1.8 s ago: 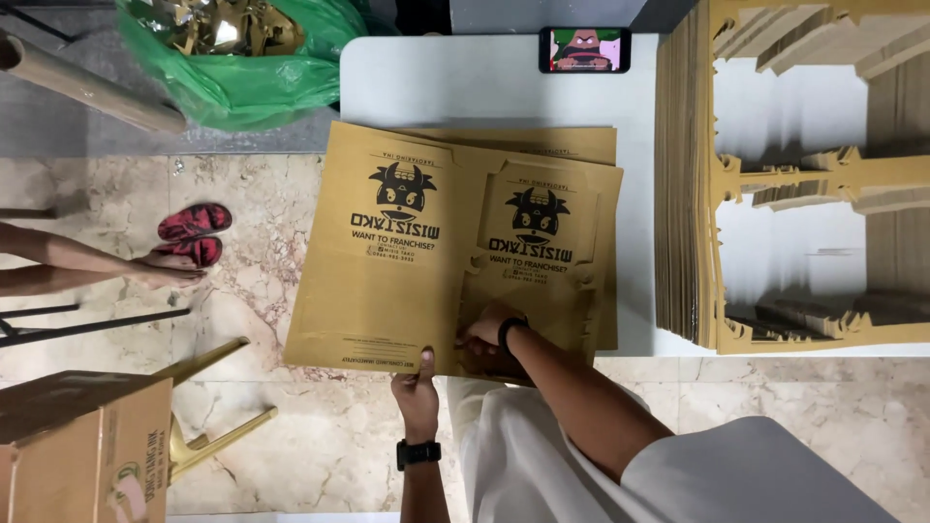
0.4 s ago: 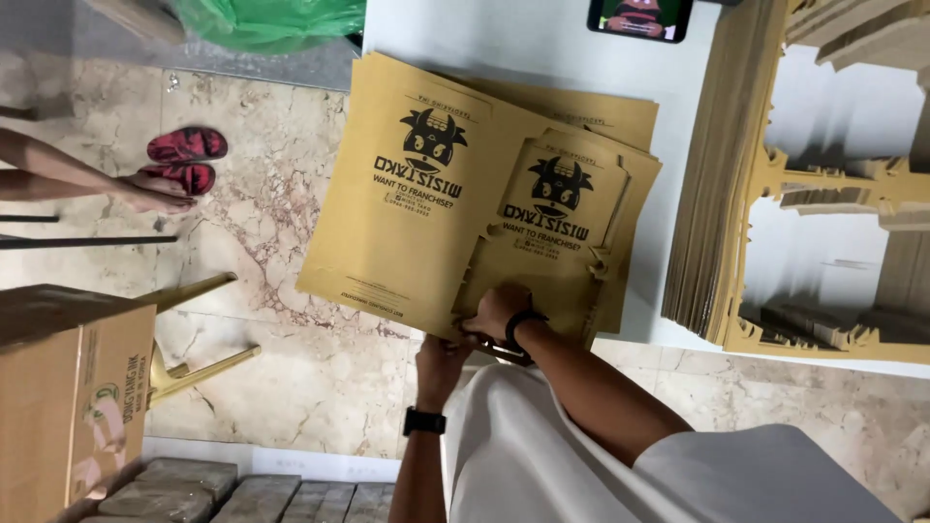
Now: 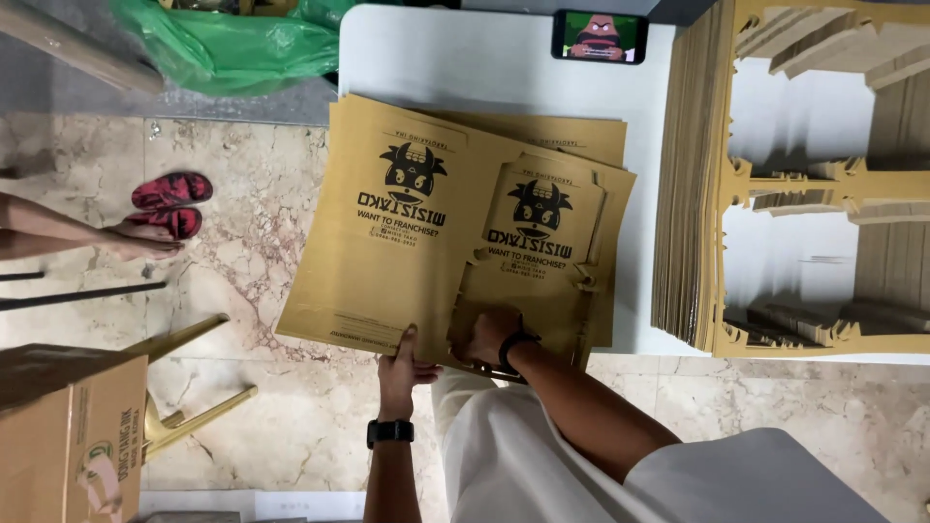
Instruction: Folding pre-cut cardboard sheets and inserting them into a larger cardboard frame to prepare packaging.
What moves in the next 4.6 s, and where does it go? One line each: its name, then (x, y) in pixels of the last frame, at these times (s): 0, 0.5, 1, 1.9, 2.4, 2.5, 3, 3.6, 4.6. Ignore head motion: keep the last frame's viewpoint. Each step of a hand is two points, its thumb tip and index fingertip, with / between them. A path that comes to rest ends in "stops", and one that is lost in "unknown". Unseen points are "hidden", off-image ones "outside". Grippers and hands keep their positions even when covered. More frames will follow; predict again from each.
stack of printed die-cut cardboard sheets: (458, 240) (471, 242) (466, 245) (466, 251) (468, 250) (469, 249) (478, 253) stops
left hand: (415, 323)/(419, 346) (441, 347)/(439, 360) (418, 329)/(435, 352) (399, 355)/(403, 366) (406, 360)/(407, 368) (408, 360)/(409, 367) (406, 362)/(410, 363) (395, 373)/(398, 370) (440, 404)/(438, 401)
right hand: (468, 343)/(485, 351) (460, 348)/(477, 349) (469, 349)/(483, 355) (694, 298)/(745, 291) (685, 296)/(726, 289) (686, 296)/(726, 287) (712, 304)/(733, 291) (840, 340)/(883, 331) (850, 337)/(878, 335)

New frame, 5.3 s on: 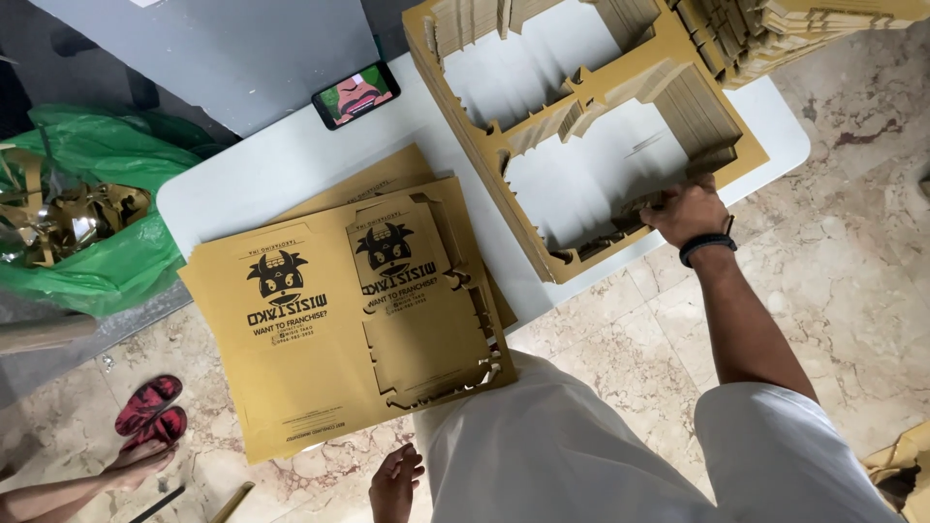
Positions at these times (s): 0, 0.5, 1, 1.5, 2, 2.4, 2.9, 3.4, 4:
stack of printed die-cut cardboard sheets: (350, 315) (350, 315) (350, 315) (350, 315) (350, 315) (350, 315) (350, 315) (350, 315) (325, 302)
left hand: (412, 451)/(413, 447) (416, 444)/(417, 439) (418, 454)/(419, 449) (416, 488)/(420, 485) (426, 480)/(430, 477) (427, 479)/(430, 477) (424, 476)/(427, 472) (387, 446)/(391, 447) (453, 395)/(453, 372)
right hand: (640, 211)/(666, 199) (638, 215)/(661, 206) (627, 120)/(639, 95) (562, 84)/(595, 35) (566, 96)/(601, 54) (572, 96)/(586, 51) (548, 81)/(563, 47) (495, 325)/(510, 290) (494, 354)/(514, 328)

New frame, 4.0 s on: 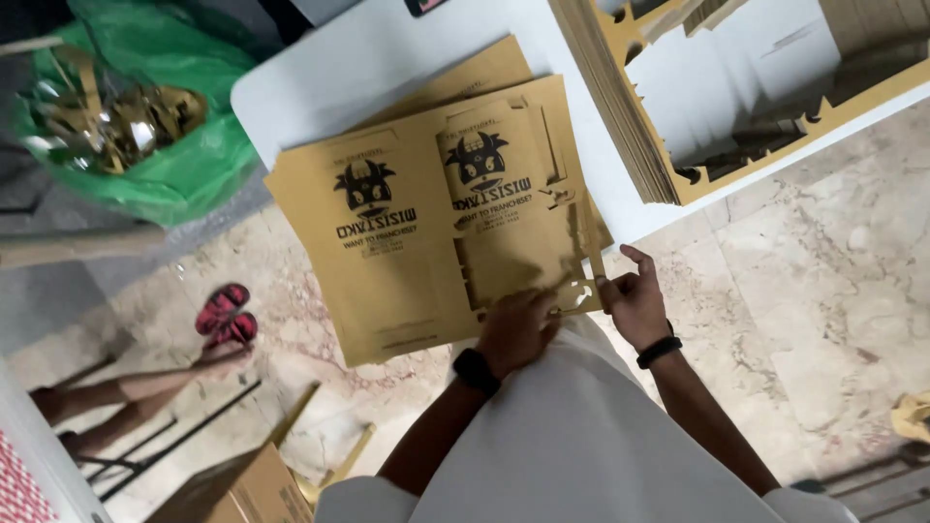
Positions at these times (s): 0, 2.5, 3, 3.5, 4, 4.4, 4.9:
stack of printed die-cut cardboard sheets: (436, 221) (433, 236) (439, 235) (444, 234) (454, 207) (442, 219) (442, 207)
left hand: (561, 321)/(560, 298) (580, 298)/(586, 285) unknown

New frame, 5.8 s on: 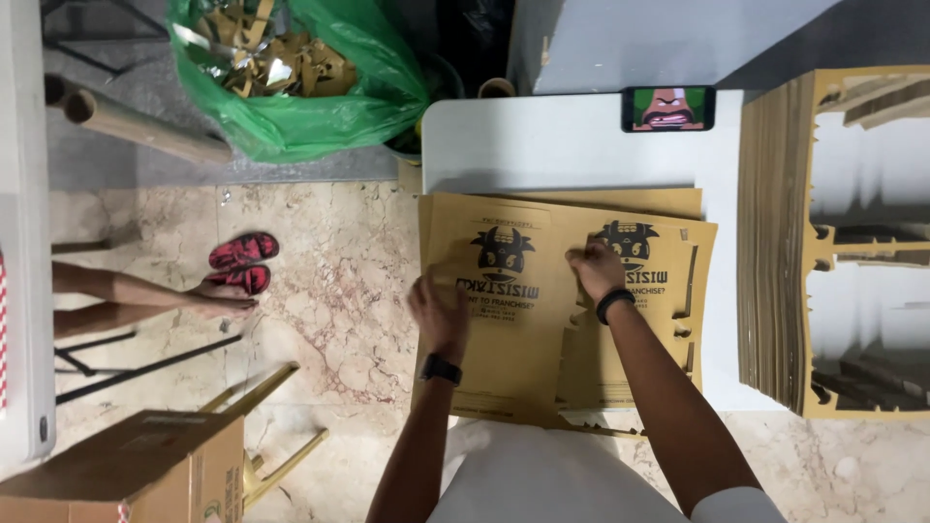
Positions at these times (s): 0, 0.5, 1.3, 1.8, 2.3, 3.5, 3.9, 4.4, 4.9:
stack of printed die-cut cardboard sheets: (564, 312) (571, 311) (572, 303) (575, 300) (575, 287) (568, 308) (557, 322) (550, 312) (549, 304)
left hand: (462, 287)/(433, 262) (533, 262)/(505, 204) (541, 283)/(506, 216) (555, 336)/(538, 254) (561, 330)/(537, 256) (457, 249)/(438, 241) (444, 252)/(435, 246) (444, 256)/(432, 259) (440, 214)/(427, 226)
right hand: (565, 257)/(575, 254) (578, 259)/(582, 265) (556, 245)/(584, 231) (579, 248)/(551, 263) (585, 255)/(577, 292) (571, 255)/(578, 258) (550, 258)/(559, 254) (448, 265)/(460, 267) (457, 221)/(456, 265)

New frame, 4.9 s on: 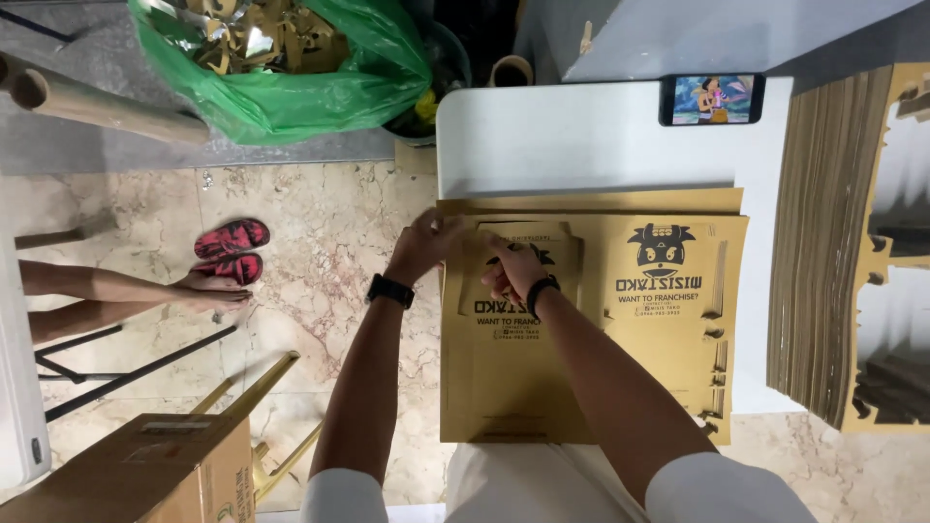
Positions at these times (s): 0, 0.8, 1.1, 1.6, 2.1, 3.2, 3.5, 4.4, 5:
left hand: (467, 228)/(450, 239) (503, 233)/(479, 253) (485, 222)/(469, 221) (481, 241)/(479, 226) (491, 222)/(489, 219) (497, 241)/(489, 254) (493, 227)/(483, 226) (465, 241)/(441, 205) (475, 253)/(438, 237)
right hand: (485, 234)/(483, 280) (497, 244)/(495, 275) (492, 228)/(495, 276) (495, 258)/(499, 277) (493, 232)/(492, 280) (492, 248)/(499, 275) (491, 228)/(502, 268) (497, 238)/(513, 268) (488, 247)/(505, 285)

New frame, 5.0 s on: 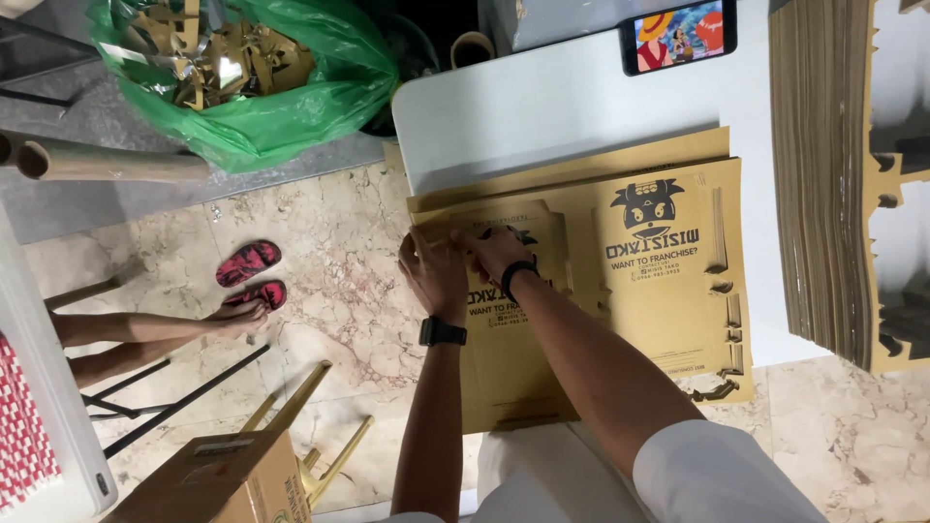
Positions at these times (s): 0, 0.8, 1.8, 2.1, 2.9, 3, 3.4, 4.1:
left hand: (453, 241)/(414, 230) (443, 237)/(441, 244) (448, 254)/(420, 235) (443, 239)/(410, 232) (448, 247)/(420, 228) stops
right hand: (455, 234)/(478, 269) (450, 227)/(479, 253) (450, 237)/(474, 263) (459, 233)/(471, 261) (459, 226)/(477, 258) (459, 226)/(477, 258) (450, 232)/(467, 264) (459, 226)/(469, 246)

